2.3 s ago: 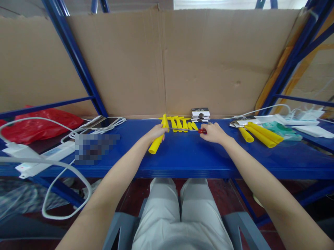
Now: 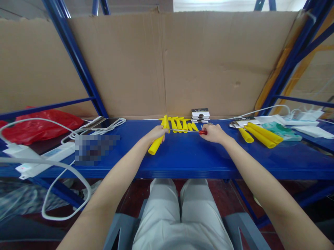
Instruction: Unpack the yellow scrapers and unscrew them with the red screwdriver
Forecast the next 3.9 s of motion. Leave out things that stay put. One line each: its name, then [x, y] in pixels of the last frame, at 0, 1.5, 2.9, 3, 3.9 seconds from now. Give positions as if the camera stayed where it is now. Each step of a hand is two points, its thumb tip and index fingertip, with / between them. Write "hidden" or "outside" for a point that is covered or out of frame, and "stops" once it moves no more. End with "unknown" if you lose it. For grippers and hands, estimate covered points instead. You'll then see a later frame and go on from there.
red-handled screwdriver: [196, 131] [196, 132] [189, 138] [189, 137] [194, 133]
right hand: [202, 134]/[203, 132] [204, 134]/[203, 131] [192, 138]/[191, 136] [188, 136]/[187, 134] [171, 127]/[170, 129]

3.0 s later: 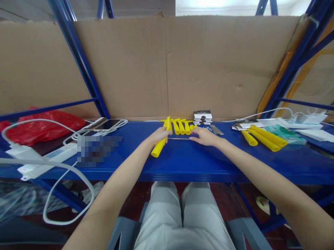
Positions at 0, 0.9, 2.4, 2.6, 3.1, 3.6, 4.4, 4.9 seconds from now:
yellow T-shaped scraper: [163, 140] [163, 139] [163, 140] [163, 141] [164, 140] [190, 131] [198, 128] [174, 126]
left hand: [171, 134]/[171, 132] [171, 134]/[173, 132] [171, 134]/[173, 132] [172, 134]/[173, 132] [173, 133]/[174, 131] [197, 126]/[199, 127] [203, 125]/[206, 126] [182, 121]/[182, 122]
right hand: [190, 138]/[190, 136] [174, 129]/[172, 130] [212, 126]/[212, 128] [212, 127]/[211, 129] [211, 127]/[210, 129] [208, 129]/[208, 130] [208, 130]/[207, 132] [208, 129]/[204, 134]

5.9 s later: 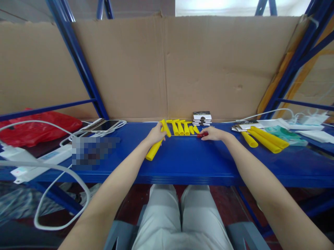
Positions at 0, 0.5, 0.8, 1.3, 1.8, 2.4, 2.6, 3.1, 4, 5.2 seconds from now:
red-handled screwdriver: [194, 136] [195, 135] [193, 130] [193, 131] [193, 131] [193, 131] [193, 131] [193, 129] stops
right hand: [202, 139]/[199, 137] [201, 138]/[202, 137] [199, 135]/[200, 133] [198, 136]/[199, 134] [198, 136]/[199, 134] [198, 136]/[199, 134] [198, 136]/[199, 134] [200, 133]/[202, 131] [201, 129]/[201, 130] [196, 132]/[198, 132]

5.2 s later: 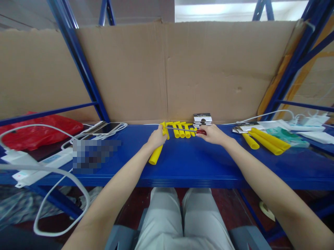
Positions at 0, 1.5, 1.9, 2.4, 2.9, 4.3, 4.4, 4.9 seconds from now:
right hand: [197, 134]/[199, 134] [202, 133]/[202, 133] [203, 134]/[204, 133] [202, 134]/[203, 137] [201, 136]/[202, 134] [200, 137]/[205, 138] stops

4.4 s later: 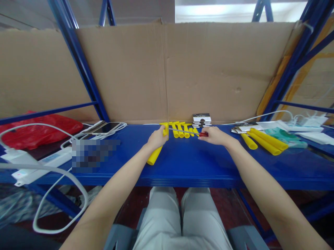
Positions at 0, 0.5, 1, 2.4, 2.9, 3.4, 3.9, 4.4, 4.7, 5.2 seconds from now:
red-handled screwdriver: [195, 133] [194, 133] [194, 134] [194, 135] [194, 134] [194, 135] [195, 134] [195, 134] [197, 134] [199, 140]
right hand: [199, 137]/[204, 138] [199, 137]/[201, 137] [199, 138]/[202, 137] [199, 140]/[203, 138] [201, 139]/[203, 137] [201, 139]/[203, 138] [202, 137]/[203, 136] [203, 138]/[204, 137] [204, 137]/[206, 136] [205, 145]/[208, 141]

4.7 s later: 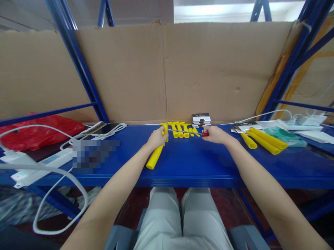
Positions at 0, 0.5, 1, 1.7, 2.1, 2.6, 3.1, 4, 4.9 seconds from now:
yellow T-shaped scraper: [159, 148] [159, 148] [159, 148] [159, 147] [160, 148] [159, 148] [158, 148] [158, 148] [197, 131]
red-handled screwdriver: [196, 134] [199, 140] [199, 144] [200, 141] stops
left hand: [167, 134]/[168, 132] [167, 134]/[167, 132] [167, 134]/[167, 132] [167, 134]/[167, 132] [167, 135]/[167, 132] [167, 134]/[167, 132] [167, 134]/[167, 132] [166, 134]/[167, 132] [204, 122]/[206, 124]
right hand: [204, 137]/[206, 136] [205, 145]/[207, 141] [207, 147]/[208, 144] [174, 144]/[173, 144] [172, 143]/[172, 144] [188, 131]/[187, 133] [209, 131]/[209, 133] [209, 134]/[207, 135] [208, 121]/[208, 125]

